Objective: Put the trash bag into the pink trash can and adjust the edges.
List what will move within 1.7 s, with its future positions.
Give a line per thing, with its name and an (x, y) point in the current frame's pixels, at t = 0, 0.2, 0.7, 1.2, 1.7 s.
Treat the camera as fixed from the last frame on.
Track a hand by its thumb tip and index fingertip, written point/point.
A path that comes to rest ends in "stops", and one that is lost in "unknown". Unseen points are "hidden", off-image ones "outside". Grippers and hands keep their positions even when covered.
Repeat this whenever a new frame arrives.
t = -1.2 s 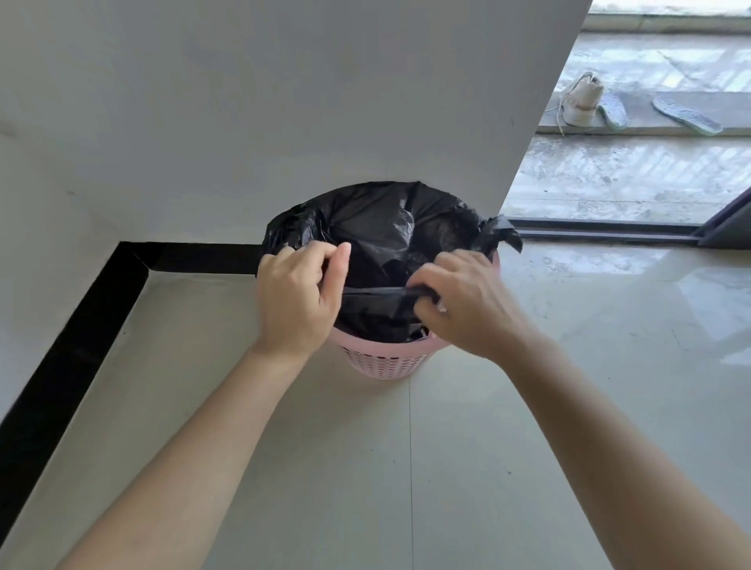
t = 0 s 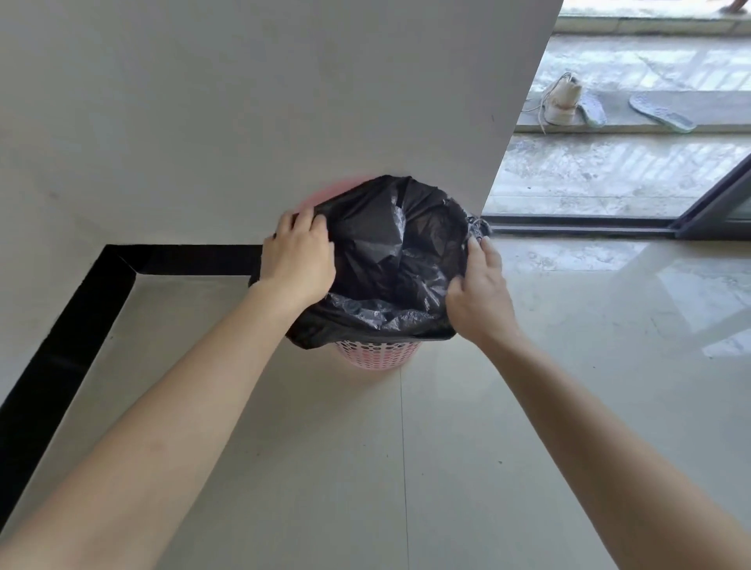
black trash bag: (381, 261) (381, 262) (378, 286) (379, 286) (368, 274)
pink trash can: (379, 344) (380, 343) (385, 324) (390, 305) hidden
left hand: (329, 238)/(318, 218) (321, 227)/(300, 216) (312, 214)/(303, 209) (291, 259)/(298, 261) (288, 289)/(261, 260)

